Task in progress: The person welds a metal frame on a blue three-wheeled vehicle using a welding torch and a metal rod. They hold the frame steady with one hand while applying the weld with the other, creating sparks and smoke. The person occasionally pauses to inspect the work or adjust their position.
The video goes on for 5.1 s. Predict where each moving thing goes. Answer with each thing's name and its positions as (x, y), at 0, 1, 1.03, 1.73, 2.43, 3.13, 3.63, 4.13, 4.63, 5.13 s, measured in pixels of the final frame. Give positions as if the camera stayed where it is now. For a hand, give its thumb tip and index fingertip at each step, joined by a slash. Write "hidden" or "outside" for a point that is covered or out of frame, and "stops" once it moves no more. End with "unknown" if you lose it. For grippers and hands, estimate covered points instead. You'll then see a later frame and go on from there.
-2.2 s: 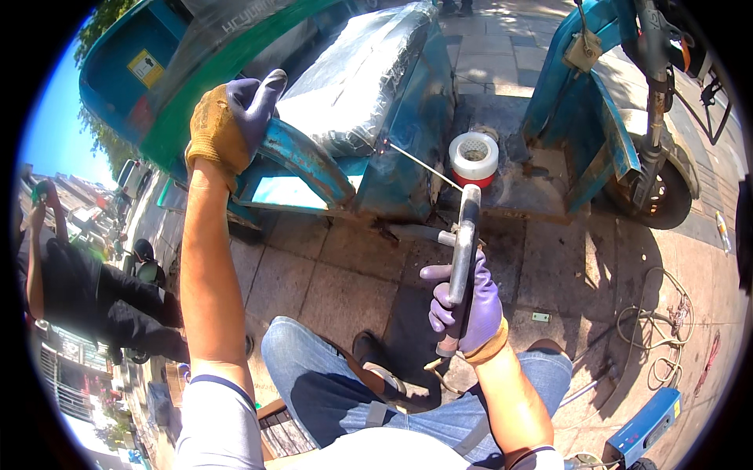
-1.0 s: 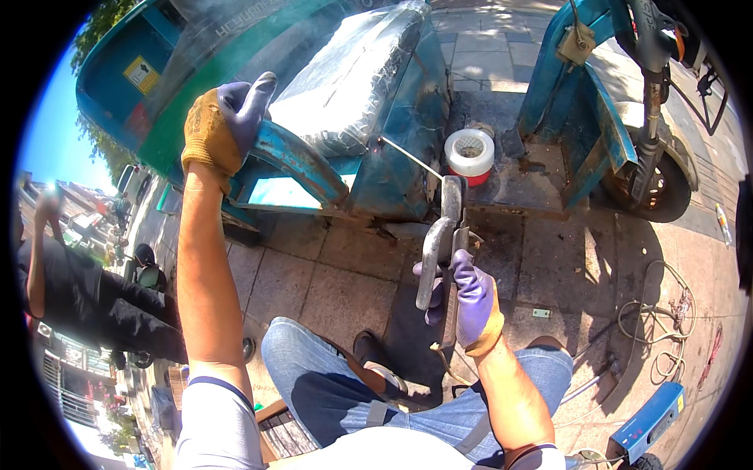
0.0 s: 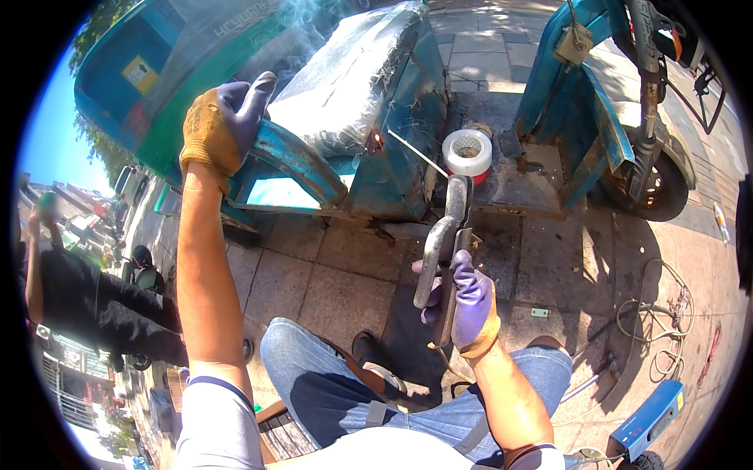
welding electrode holder with rod: (451, 243) (458, 238) (458, 238) (442, 240) (469, 228) (466, 237) (470, 241) (498, 250) stops
right hand: (465, 252)/(425, 269) (472, 246)/(425, 262) (471, 246)/(425, 263) (454, 248)/(420, 265) (485, 242)/(442, 246) (479, 248)/(440, 243) (485, 249)/(445, 261) (510, 259)/(473, 261) (513, 264)/(475, 269) (508, 264)/(470, 269)

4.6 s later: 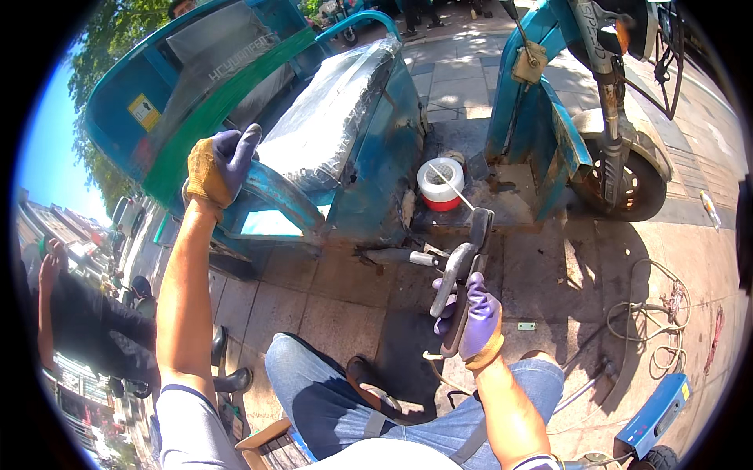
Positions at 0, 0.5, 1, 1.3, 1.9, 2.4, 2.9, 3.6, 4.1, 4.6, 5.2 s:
welding electrode holder with rod: (467, 267) (465, 264) (470, 267) (472, 266) (465, 270) (455, 276) (442, 268) (433, 264) (441, 261) (434, 264) (442, 255)
right hand: (480, 272)/(447, 279) (476, 272)/(444, 281) (484, 273)/(449, 282) (484, 272)/(451, 285) (477, 280)/(452, 284) (464, 284)/(447, 300) (451, 270)/(432, 290) (441, 263)/(427, 283) (449, 260)/(430, 279) (443, 263)/(426, 284) (451, 258)/(428, 276)

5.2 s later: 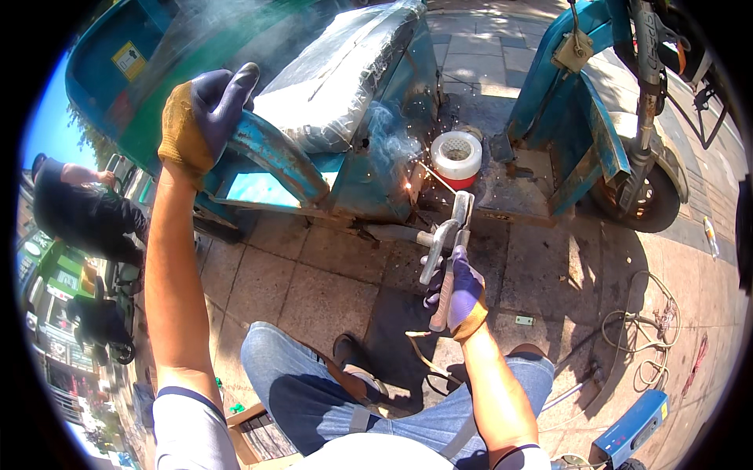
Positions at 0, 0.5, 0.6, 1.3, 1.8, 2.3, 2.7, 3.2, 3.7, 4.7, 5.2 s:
welding electrode holder with rod: (451, 244) (441, 254) (441, 253) (453, 247) (438, 251) (437, 252) (455, 245) (524, 291) (508, 348) (488, 291) (488, 291)
left hand: (254, 72)/(241, 103) (252, 72)/(238, 105) (251, 72)/(238, 106) (252, 70)/(237, 104) (250, 71)/(238, 97) (251, 70)/(237, 104) (255, 69)/(238, 103) (237, 78)/(229, 92) (256, 104)/(245, 114) (283, 129)/(261, 157) (279, 126)/(252, 153)
right hand: (460, 249)/(433, 266) (453, 255)/(431, 275) (452, 254)/(430, 275) (463, 252)/(435, 265) (451, 253)/(428, 271) (449, 252)/(426, 272) (462, 250)/(435, 262) (506, 302)/(507, 289) (502, 358)/(509, 354) (456, 440)/(460, 433) (487, 373)/(479, 374)

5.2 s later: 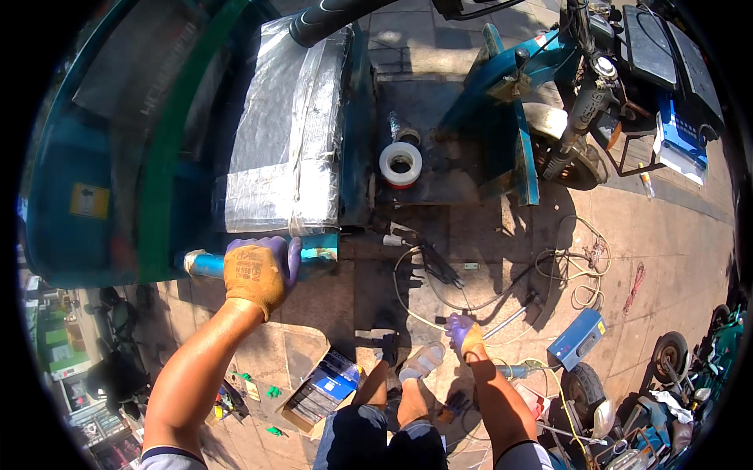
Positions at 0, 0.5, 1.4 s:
left hand: (297, 243)/(281, 259) (300, 262)/(286, 270) (306, 258)/(286, 269)
right hand: (451, 319)/(446, 320) (422, 229)/(430, 236) (413, 328)/(419, 320)

